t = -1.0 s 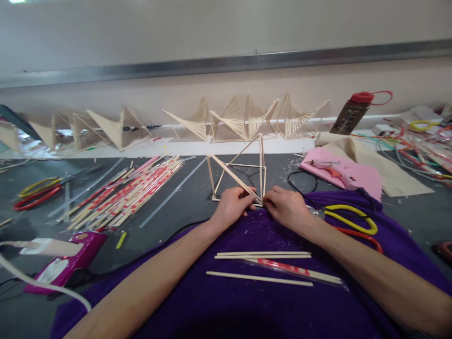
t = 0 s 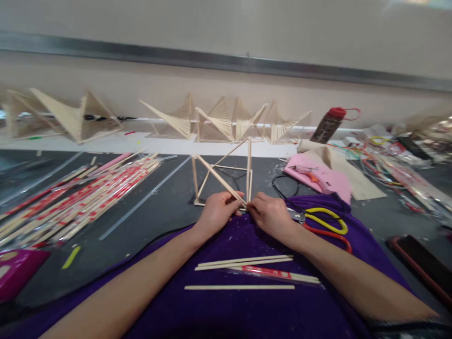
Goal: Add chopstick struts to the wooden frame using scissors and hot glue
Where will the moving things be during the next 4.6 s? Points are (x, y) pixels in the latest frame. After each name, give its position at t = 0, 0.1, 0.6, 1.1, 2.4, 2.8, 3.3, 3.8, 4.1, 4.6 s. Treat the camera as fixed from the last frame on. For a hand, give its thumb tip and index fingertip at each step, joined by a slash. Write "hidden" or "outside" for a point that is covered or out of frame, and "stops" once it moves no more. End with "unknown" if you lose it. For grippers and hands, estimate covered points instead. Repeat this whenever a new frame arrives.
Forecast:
pink hot glue gun: (313, 175) (313, 175) (315, 175) (330, 162) (286, 205) (281, 207) (280, 207) (283, 207) (306, 174) (328, 165)
right hand: (251, 207)/(250, 210) (251, 206)/(251, 209) (327, 179)/(330, 182) (326, 174)/(330, 175) (293, 225)/(290, 220) (288, 224)/(296, 229) (287, 226)/(300, 233) (290, 224)/(306, 234) (314, 188)/(306, 195) (333, 170)/(330, 169)

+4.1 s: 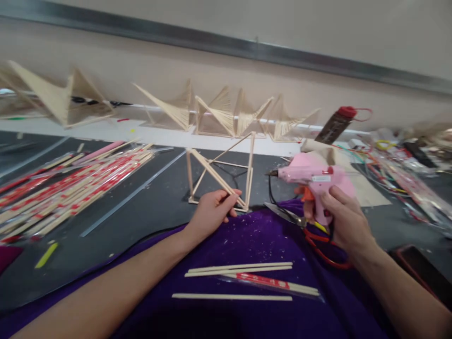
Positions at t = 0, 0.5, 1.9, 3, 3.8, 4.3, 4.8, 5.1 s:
pink hot glue gun: (315, 178) (338, 168) (321, 182) stops
left hand: (240, 196)/(242, 196) (241, 193)/(240, 192) (239, 198)/(240, 207) (240, 202)/(238, 209) (239, 203)/(237, 210) stops
right hand: (322, 194)/(312, 200) (342, 174)/(338, 173) (233, 188)/(228, 192) stops

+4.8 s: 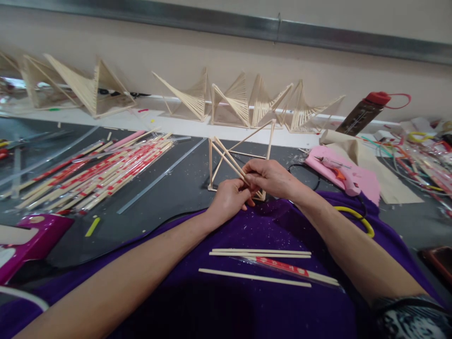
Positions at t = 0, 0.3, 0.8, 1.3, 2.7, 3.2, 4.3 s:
left hand: (253, 192)/(254, 200) (253, 193)/(254, 200) (255, 192)/(254, 199) (254, 191)/(255, 196) (249, 194)/(255, 196) (252, 194)/(254, 198) (213, 143)/(213, 134)

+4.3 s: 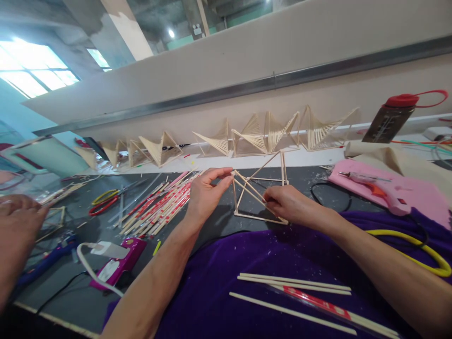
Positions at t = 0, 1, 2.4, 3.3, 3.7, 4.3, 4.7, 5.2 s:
right hand: (272, 204)/(266, 209) (271, 203)/(266, 207) (270, 204)/(265, 207) (269, 204)/(265, 209) (269, 203)/(267, 206) (271, 201)/(267, 205) (254, 204)/(254, 201) (243, 188)/(242, 186)

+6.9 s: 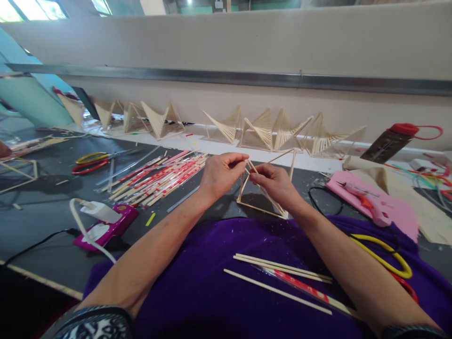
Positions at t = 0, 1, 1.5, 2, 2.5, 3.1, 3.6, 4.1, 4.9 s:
right hand: (252, 176)/(249, 176) (255, 176)/(253, 178) (256, 175)/(253, 177) (256, 175)/(253, 177) (256, 175)/(253, 177) (260, 174)/(253, 179) stops

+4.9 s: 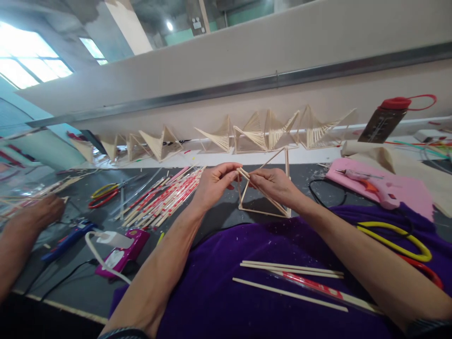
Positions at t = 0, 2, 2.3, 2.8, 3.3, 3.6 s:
pink hot glue gun: (374, 186) (407, 170) (417, 156) (280, 172) (286, 173) (281, 174)
wooden chopstick strut: (264, 190) (262, 191) (259, 192) (255, 191) stops
right hand: (253, 178)/(248, 187) (403, 177)/(411, 177) (405, 177)/(401, 170) (289, 188)/(282, 191) (291, 198)/(288, 191) (285, 197)/(286, 192)

